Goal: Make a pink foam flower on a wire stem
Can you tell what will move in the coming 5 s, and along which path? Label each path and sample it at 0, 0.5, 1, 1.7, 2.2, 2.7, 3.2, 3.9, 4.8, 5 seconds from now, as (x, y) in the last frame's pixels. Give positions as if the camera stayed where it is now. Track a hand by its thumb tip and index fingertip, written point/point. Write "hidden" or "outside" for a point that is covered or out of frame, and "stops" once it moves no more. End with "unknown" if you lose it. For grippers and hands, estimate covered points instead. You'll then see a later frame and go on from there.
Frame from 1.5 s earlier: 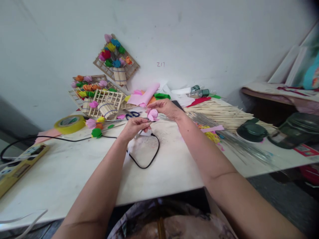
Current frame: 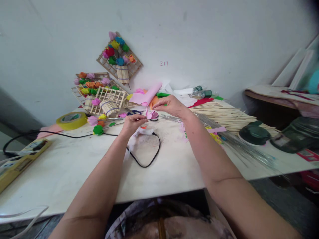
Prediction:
left hand: (148, 121)/(147, 119) (149, 122)/(148, 121) (150, 123)/(149, 122) (151, 124)/(149, 123) (150, 124)/(148, 122) (151, 124)/(149, 124) (151, 123)/(149, 122) (151, 123)/(149, 122) (152, 124)/(151, 127) (150, 121)/(152, 127)
right hand: (154, 110)/(153, 110) (154, 112)/(154, 114) (155, 113)/(154, 115) (158, 114)/(157, 115) (158, 114)/(155, 113) (157, 115)/(156, 116) (157, 112)/(157, 113) (156, 113)/(154, 113) (156, 116)/(157, 116) (157, 116)/(157, 115)

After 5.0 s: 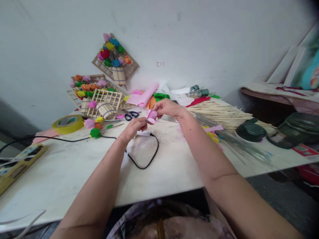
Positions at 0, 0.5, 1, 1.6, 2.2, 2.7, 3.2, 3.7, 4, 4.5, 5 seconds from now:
pink foam flower on wire stem: (152, 117) (150, 117) (152, 117) (150, 116) (143, 112) (139, 110) (140, 111) (140, 111) stops
left hand: (147, 123)/(150, 128) (147, 119)/(144, 127) (147, 118)/(145, 126) (146, 117)/(146, 124) (141, 114)/(140, 122) (138, 114)/(139, 120) (138, 116)/(138, 122) (137, 115)/(138, 121) (138, 115)/(138, 120) (140, 115)/(139, 120) (139, 115)/(141, 119)
right hand: (154, 117)/(153, 116) (152, 117)/(152, 117) (155, 116)/(154, 116) (151, 114)/(152, 113) (150, 107)/(153, 110) (146, 109)/(150, 112) (145, 111)/(150, 114) (145, 111)/(149, 114) (144, 111)/(148, 114) (146, 112)/(150, 114) (147, 112)/(150, 115)

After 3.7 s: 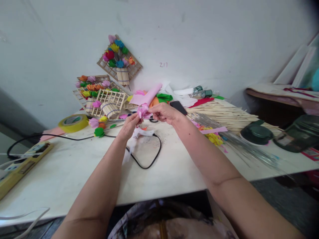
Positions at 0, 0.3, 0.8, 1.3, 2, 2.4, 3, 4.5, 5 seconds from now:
pink foam flower on wire stem: (144, 112) (144, 112) (145, 112) (145, 113) (145, 113) (144, 112) (145, 113) (152, 118) (155, 117)
left hand: (141, 115)/(141, 121) (142, 115)/(141, 120) (143, 115)/(143, 120) (143, 115)/(144, 119) (143, 116)/(143, 120) (142, 115)/(142, 119) (143, 114)/(143, 119) (148, 121)/(146, 128) (150, 121)/(148, 129)
right hand: (148, 111)/(152, 114) (148, 111)/(152, 114) (149, 112)/(153, 114) (150, 112)/(153, 115) (153, 114)/(156, 115) (152, 113)/(155, 115) (151, 113)/(154, 115) (158, 118)/(156, 122) (160, 115)/(158, 118)

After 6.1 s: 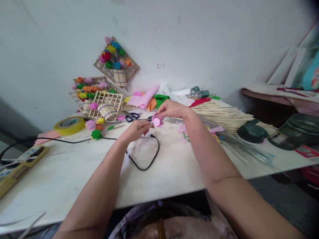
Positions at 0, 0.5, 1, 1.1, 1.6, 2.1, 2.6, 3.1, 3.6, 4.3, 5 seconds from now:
pink foam flower on wire stem: (157, 121) (158, 120) (158, 119) (158, 120) (156, 118) (151, 118) (146, 115) (147, 117) (150, 116) (144, 109) (145, 110)
left hand: (153, 126)/(148, 133) (152, 124)/(149, 131) (150, 122)/(152, 124) (150, 123)/(151, 125) (150, 123)/(151, 125) (146, 120)/(145, 121) (142, 119)/(139, 125) (143, 120)/(142, 125) (144, 120)/(146, 121) (144, 117)/(147, 119) (145, 118)/(148, 121)
right hand: (157, 119)/(158, 121) (159, 118)/(163, 120) (159, 118)/(162, 117) (159, 118)/(162, 117) (158, 116)/(162, 116) (154, 109)/(155, 112) (153, 104)/(154, 109) (150, 113)/(159, 115) (157, 117)/(161, 117) (151, 107)/(151, 106) (150, 113)/(153, 113)

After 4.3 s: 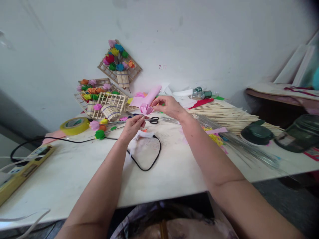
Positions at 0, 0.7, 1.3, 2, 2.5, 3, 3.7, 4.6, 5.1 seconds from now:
pink foam flower on wire stem: (146, 110) (147, 110) (148, 111) (147, 109) (147, 111) (152, 118) (149, 114) stops
left hand: (146, 118)/(148, 120) (147, 119)/(150, 122) (149, 119)/(149, 124) (145, 117)/(146, 121) (144, 119)/(144, 124) (146, 120)/(147, 121) (147, 120)/(145, 125) (143, 118)/(143, 122) (145, 120)/(145, 124)
right hand: (152, 108)/(153, 107) (152, 113)/(154, 114) (150, 114)/(150, 113) (154, 112)/(150, 109) (155, 108)/(154, 109) (153, 112)/(150, 111) (153, 109)/(155, 113) (151, 116)/(152, 117) (154, 116)/(151, 118)

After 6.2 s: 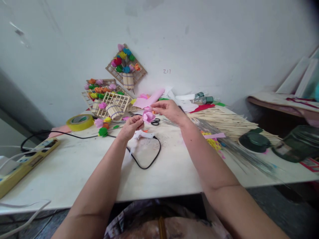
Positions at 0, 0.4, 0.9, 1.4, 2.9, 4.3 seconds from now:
pink foam flower on wire stem: (148, 116) (150, 119) (150, 120) (149, 118) (152, 119) (156, 123)
left hand: (144, 120)/(143, 124) (145, 122)/(144, 125) (146, 122)/(143, 126) (145, 121)/(143, 126) (148, 125)/(148, 126) (151, 128)/(150, 130)
right hand: (153, 110)/(150, 108) (152, 118)/(150, 120) (153, 118)/(150, 120) (152, 120)/(150, 121) (154, 119)/(152, 121) (162, 119)/(162, 122)

